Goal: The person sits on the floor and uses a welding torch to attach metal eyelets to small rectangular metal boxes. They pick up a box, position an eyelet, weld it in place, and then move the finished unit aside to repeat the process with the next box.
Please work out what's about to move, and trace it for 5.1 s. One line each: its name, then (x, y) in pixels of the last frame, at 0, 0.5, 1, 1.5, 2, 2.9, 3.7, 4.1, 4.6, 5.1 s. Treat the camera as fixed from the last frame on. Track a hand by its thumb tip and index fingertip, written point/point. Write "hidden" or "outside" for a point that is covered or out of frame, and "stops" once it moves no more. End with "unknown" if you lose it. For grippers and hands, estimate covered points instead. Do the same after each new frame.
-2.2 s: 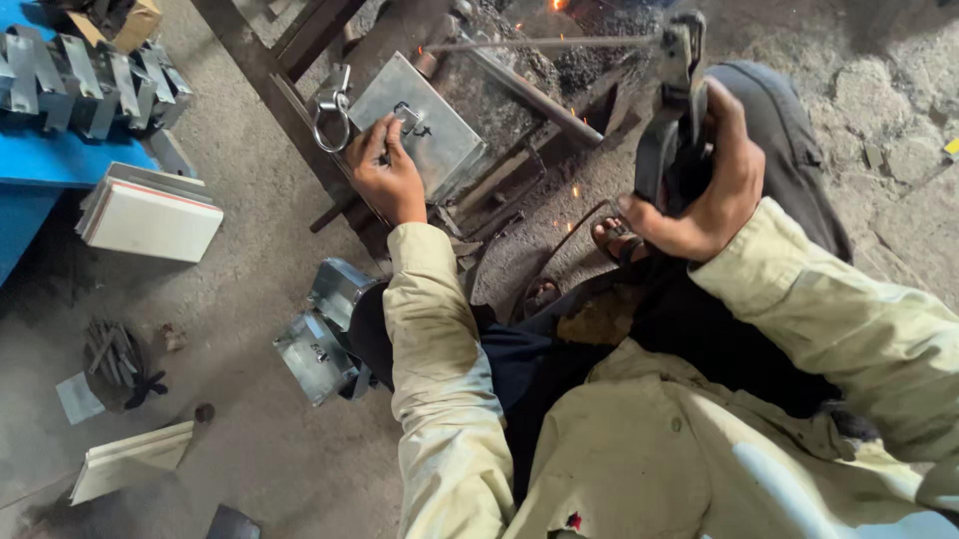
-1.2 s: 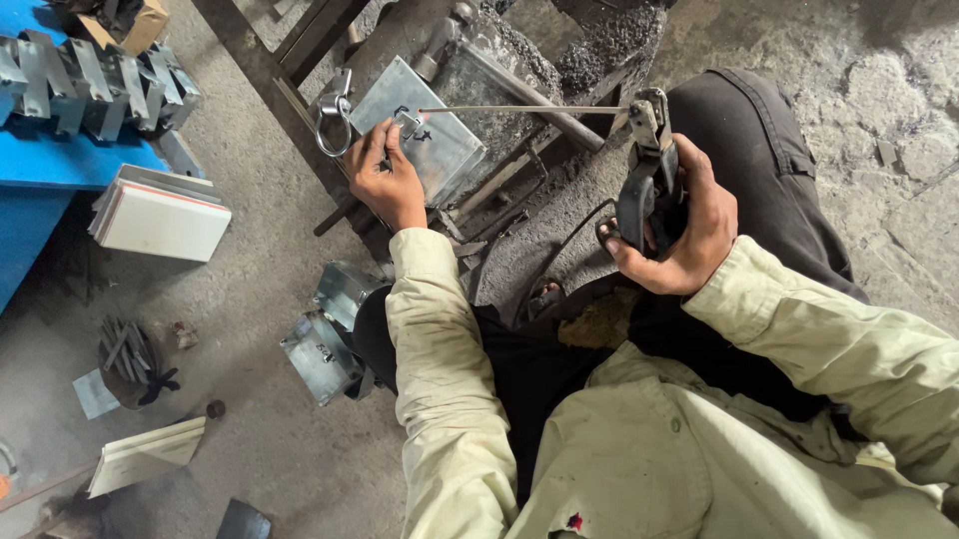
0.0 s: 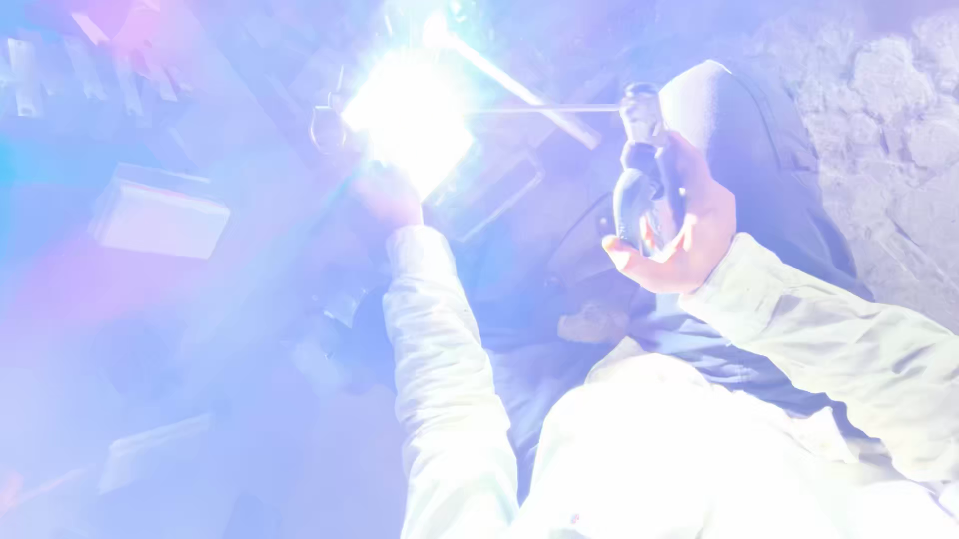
right hand: (612, 240)/(669, 126) (613, 247)/(661, 137) (609, 242)/(662, 129) (612, 241)/(666, 130) (611, 248)/(657, 139) stops

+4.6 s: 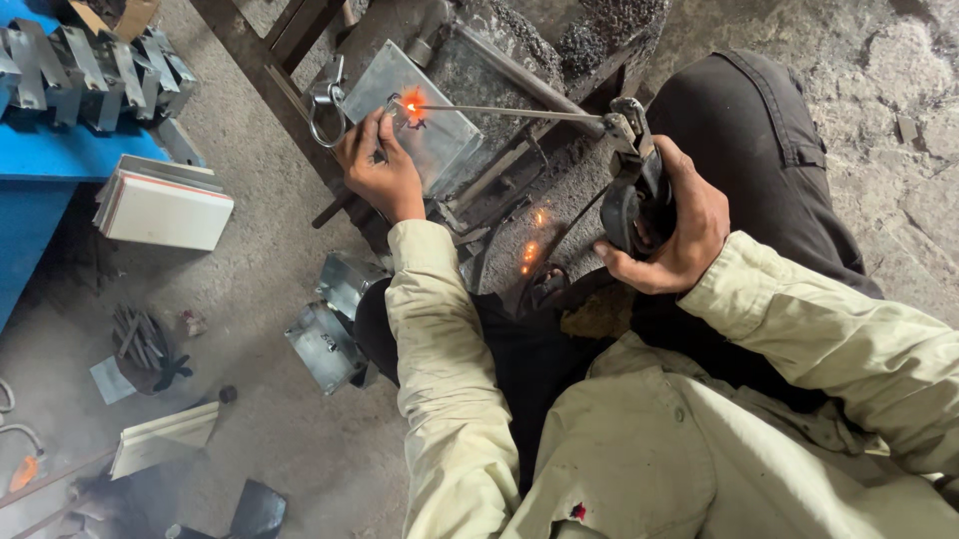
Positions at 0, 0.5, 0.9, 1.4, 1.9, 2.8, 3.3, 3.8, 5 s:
welding electrode holder with rod: (635, 178) (633, 178) (637, 173) (704, 130) (812, 104) (883, 102) stops
rectangular metal box with eyelet: (412, 117) (412, 117) (412, 117) (412, 117) (412, 117) (404, 121) (418, 202) (434, 223) (477, 174)
metal-handled hammer: (509, 72) (509, 72) (509, 72) (509, 72) (509, 72) (509, 72) (509, 72) (509, 72) (536, 108)
left hand: (386, 117)/(378, 109) (386, 124)/(380, 107) (390, 130)/(382, 107) (385, 115)/(378, 110) (428, 149)/(374, 164) (474, 153)/(378, 185) (402, 289)/(451, 205) (437, 275)/(501, 199) (462, 245)/(531, 177)
right hand: (607, 248)/(658, 136) (603, 248)/(656, 134) (603, 239)/(638, 155) (660, 176)/(716, 89) (849, 76)/(809, 108) (594, 243)/(579, 223) (507, 206)/(526, 135) (502, 332)/(476, 263) (560, 192)/(560, 140)

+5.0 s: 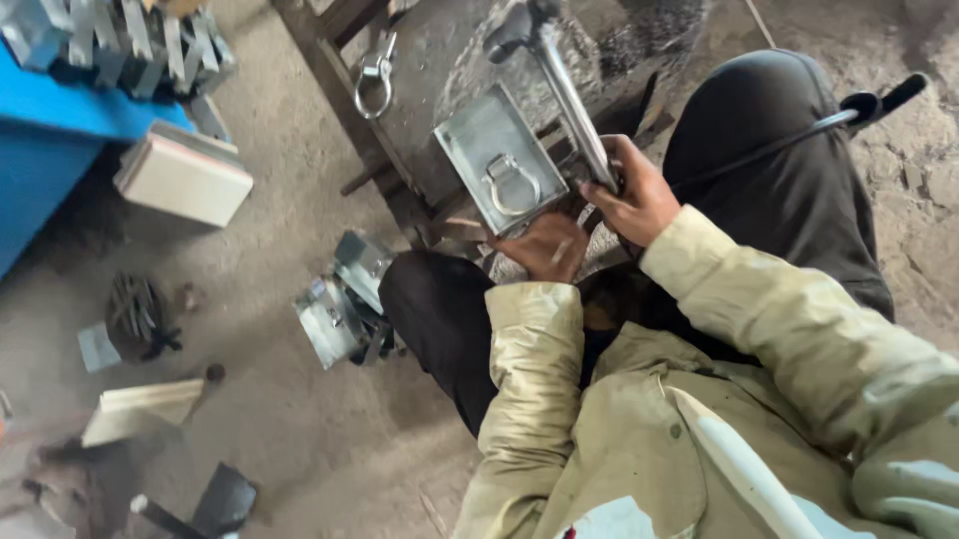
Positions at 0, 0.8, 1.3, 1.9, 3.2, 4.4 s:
welding electrode holder with rod: (884, 102) (884, 102) (884, 102) (884, 102) (723, 119) (691, 124)
rectangular metal box with eyelet: (501, 160) (491, 171) (492, 164) (479, 122) (473, 99) (473, 99)
metal-handled hammer: (562, 90) (530, 183) (509, 53) (568, 61) stops
left hand: (478, 233)/(549, 173) (486, 231)/(542, 182) (477, 234)/(549, 177) (466, 192)/(410, 114) (411, 208)/(392, 202) (403, 215)/(389, 206)
right hand: (577, 174)/(581, 124) (568, 213)/(543, 157) (544, 87)/(539, 69) (832, 135)/(824, 168) (678, 190)/(764, 91) (653, 189)/(718, 89)

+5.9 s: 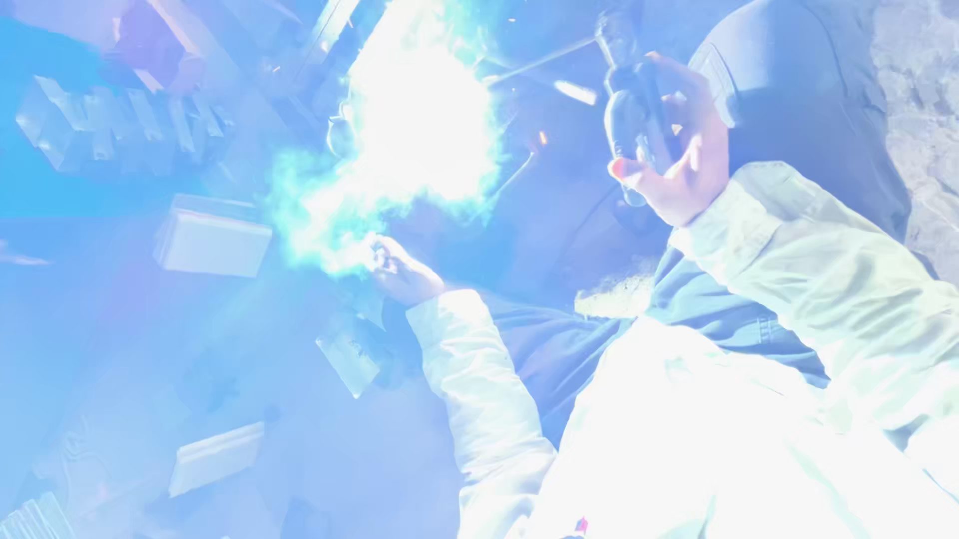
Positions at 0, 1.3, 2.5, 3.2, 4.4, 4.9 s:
welding electrode holder with rod: (632, 108) (408, 340) (418, 320) (413, 319) (407, 324) (407, 316)
left hand: (385, 240)/(371, 233) (334, 324)/(336, 306) stops
right hand: (613, 161)/(663, 65) (473, 342)/(402, 337) (482, 332)/(410, 318) (477, 332)/(409, 316) (469, 330)/(401, 319) (476, 329)/(410, 309)

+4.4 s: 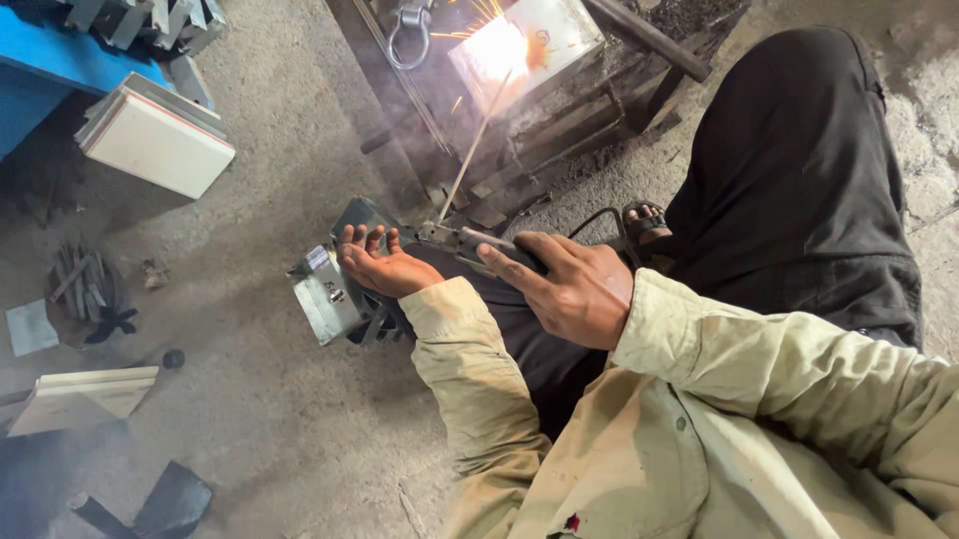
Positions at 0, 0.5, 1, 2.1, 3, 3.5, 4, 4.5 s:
welding electrode holder with rod: (487, 250) (483, 244) (488, 246) (887, 164) (871, 146) stops
rectangular metal box with eyelet: (526, 51) (526, 51) (526, 51) (591, 33) outside outside (922, 346) hidden
left hand: (345, 250)/(346, 231) (346, 247)/(346, 230) (349, 249)/(348, 233) (500, 142)/(445, 67) (732, 111)/(757, 114) outside (926, 168)/(934, 136) (580, 196)/(570, 164)
right hand: (527, 282)/(480, 244) (530, 284)/(484, 239) (526, 285)/(470, 246) (942, 144)/(919, 168) (785, 176)/(814, 128) outside (888, 316)/(888, 311) outside

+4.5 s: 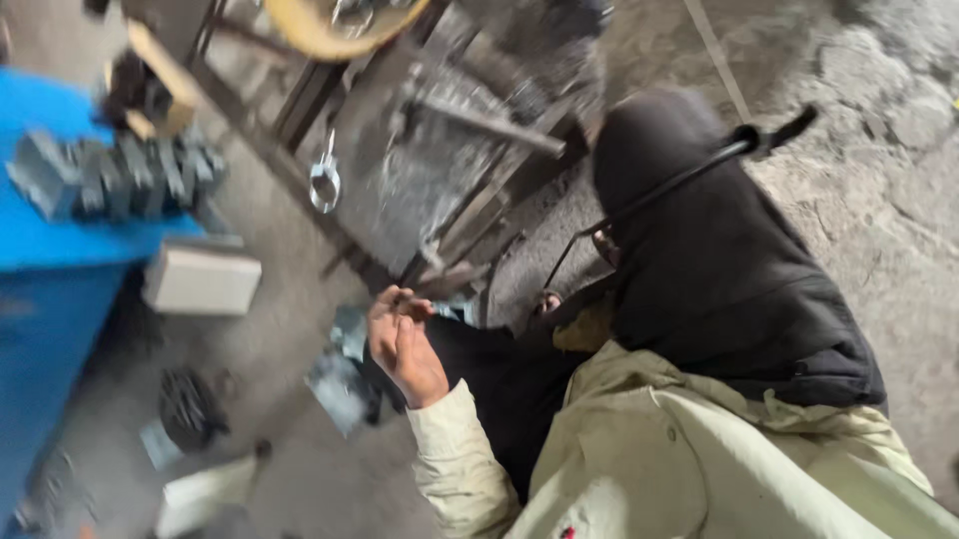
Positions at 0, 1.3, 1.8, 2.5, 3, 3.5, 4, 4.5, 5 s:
rectangular metal box with marker writing: (340, 395) (290, 437) (301, 300) (312, 243) (392, 228) (397, 217) (397, 217) (397, 217) (368, 221)
shiny metal eyelet ring: hidden hidden hidden hidden hidden hidden hidden (290, 186) (352, 257)
left hand: (404, 319)/(392, 288) (291, 481)/(286, 467) (287, 372)/(295, 353) (391, 242)/(350, 234) (463, 245)/(434, 227) (355, 67)/(304, 34) (350, 53)/(301, 24) (260, 188)/(279, 190) (310, 264)/(333, 262)
right hand: (865, 77)/(862, 60) (516, 317)/(508, 305) (506, 319)/(502, 307) (508, 322)/(506, 312) (492, 316)/(488, 303) (513, 332)/(502, 316) (514, 311)/(505, 300) (501, 321)/(494, 310) (401, 232)/(376, 196)

